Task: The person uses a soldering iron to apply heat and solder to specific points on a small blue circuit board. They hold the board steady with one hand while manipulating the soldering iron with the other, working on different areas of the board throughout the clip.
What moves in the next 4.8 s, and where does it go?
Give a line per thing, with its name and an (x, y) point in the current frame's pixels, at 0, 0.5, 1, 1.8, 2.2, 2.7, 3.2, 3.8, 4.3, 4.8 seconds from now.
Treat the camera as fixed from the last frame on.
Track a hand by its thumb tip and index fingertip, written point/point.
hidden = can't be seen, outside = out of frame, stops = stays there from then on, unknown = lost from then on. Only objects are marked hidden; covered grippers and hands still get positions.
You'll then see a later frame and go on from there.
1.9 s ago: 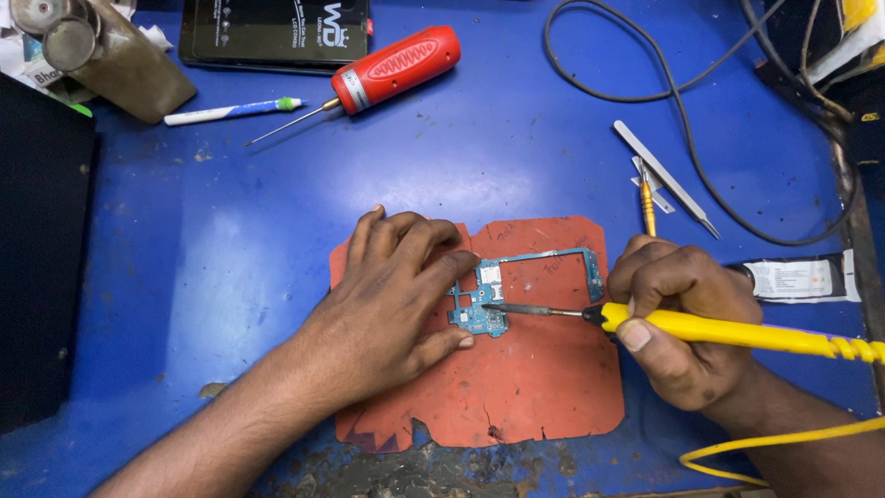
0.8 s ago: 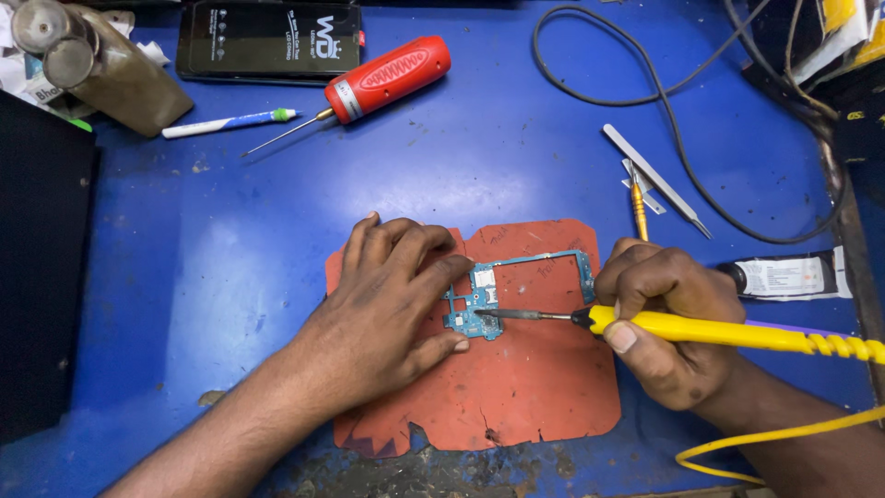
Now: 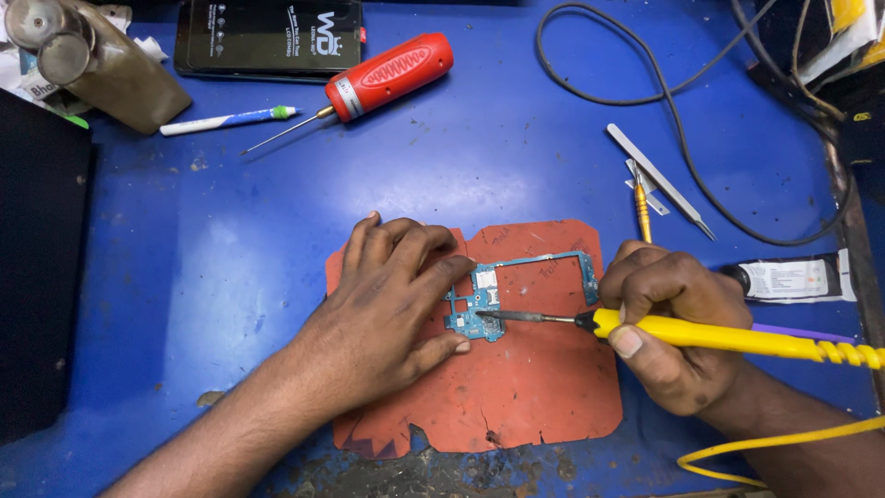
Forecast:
yellow soldering iron: (678, 332) (685, 320) (641, 307) (635, 335) (653, 338) (644, 337) (647, 337) (629, 345) stops
small blue circuit board: (487, 297) (492, 288) (467, 282) (459, 302) (473, 306) (464, 304) (467, 304) (449, 310) (435, 348) (440, 319)
left hand: (463, 354)/(467, 266) (467, 345)/(472, 256) (443, 338)/(445, 249) (435, 358)/(439, 270) (448, 363)/(452, 276) (441, 361)/(445, 273) (442, 361)/(444, 272) (424, 367)/(428, 279) (426, 398)/(410, 318) (425, 377)/(414, 299)
right hand: (618, 329)/(634, 313) (630, 315)/(646, 296) (589, 305)/(610, 286) (583, 333)/(601, 314) (600, 334)/(616, 317) (590, 332)/(611, 313) (594, 332)/(613, 312) (578, 340)/(598, 322) (586, 342)/(605, 322) (585, 347)/(604, 324)

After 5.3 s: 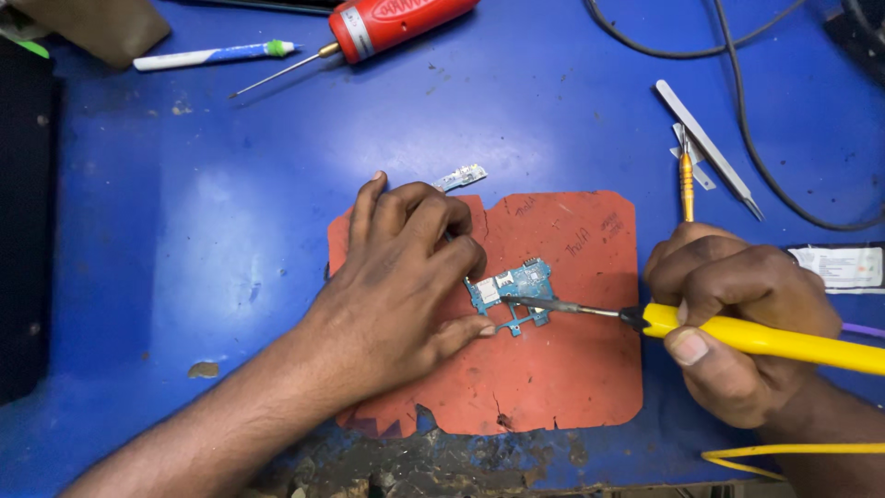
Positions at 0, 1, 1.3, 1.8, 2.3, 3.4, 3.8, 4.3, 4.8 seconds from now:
yellow soldering iron: (726, 331) (706, 340) (704, 342) (706, 337) (700, 336) (694, 336) stops
small blue circuit board: (506, 288) (491, 293) (490, 295) (493, 293) (490, 292) stops
left hand: (483, 339)/(466, 270) (465, 347)/(456, 292) (465, 349)/(456, 289) (469, 339)/(457, 287) (465, 327)/(460, 227) (465, 335)/(466, 243) stops
right hand: (673, 332)/(694, 307) (652, 338)/(677, 312) (649, 335)/(673, 314) (650, 334)/(674, 311) (643, 328)/(670, 307) (634, 328)/(663, 308) stops

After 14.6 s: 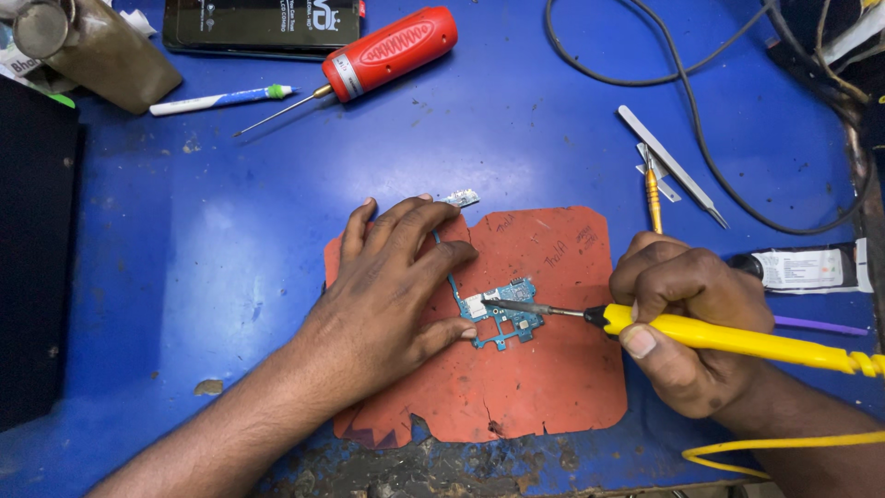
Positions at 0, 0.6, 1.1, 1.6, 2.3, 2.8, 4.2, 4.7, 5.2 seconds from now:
yellow soldering iron: (686, 331) (687, 331) (704, 332) (708, 330) (724, 334) (720, 334) (697, 348) stops
small blue circuit board: (491, 303) (492, 303) (487, 296) (489, 296) (499, 279) (488, 291) (466, 314) stops
left hand: (469, 344)/(468, 259) (470, 344)/(469, 259) (454, 322)/(434, 284) (439, 295)/(439, 275) (452, 361)/(452, 342) (439, 301)/(496, 223) (453, 339)/(440, 283) (451, 339)/(448, 283) (453, 339)/(451, 280)
right hand: (628, 325)/(647, 305) (626, 325)/(648, 305) (650, 329)/(674, 304) (658, 328)/(682, 302) (683, 341)/(700, 319) (678, 345)/(697, 331) (644, 346)/(690, 344) (645, 353)/(693, 350) (651, 337)/(687, 311)

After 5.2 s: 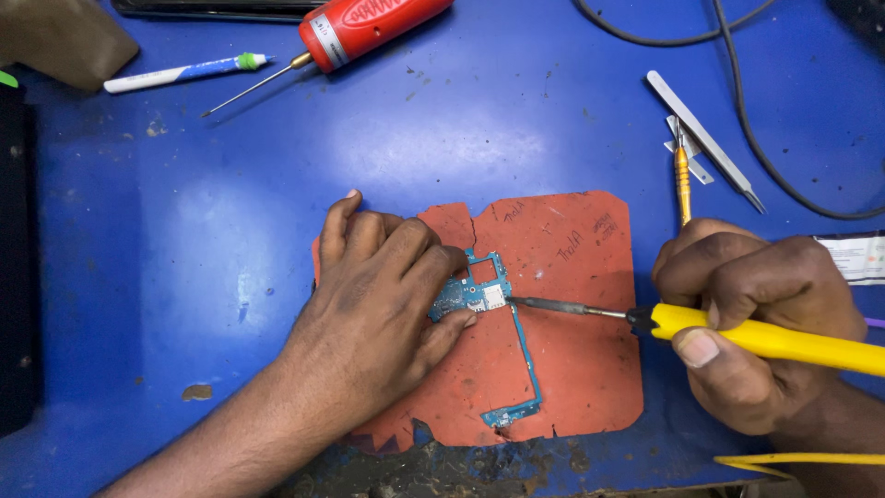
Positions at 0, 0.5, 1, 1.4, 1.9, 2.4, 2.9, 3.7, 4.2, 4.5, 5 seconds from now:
right hand: (681, 328)/(723, 300) (681, 332)/(725, 298) (670, 336)/(721, 323) (680, 330)/(724, 299) (669, 338)/(718, 335) (668, 335)/(714, 325) (671, 323)/(714, 296) (672, 316)/(713, 285) (671, 324)/(713, 309) stops

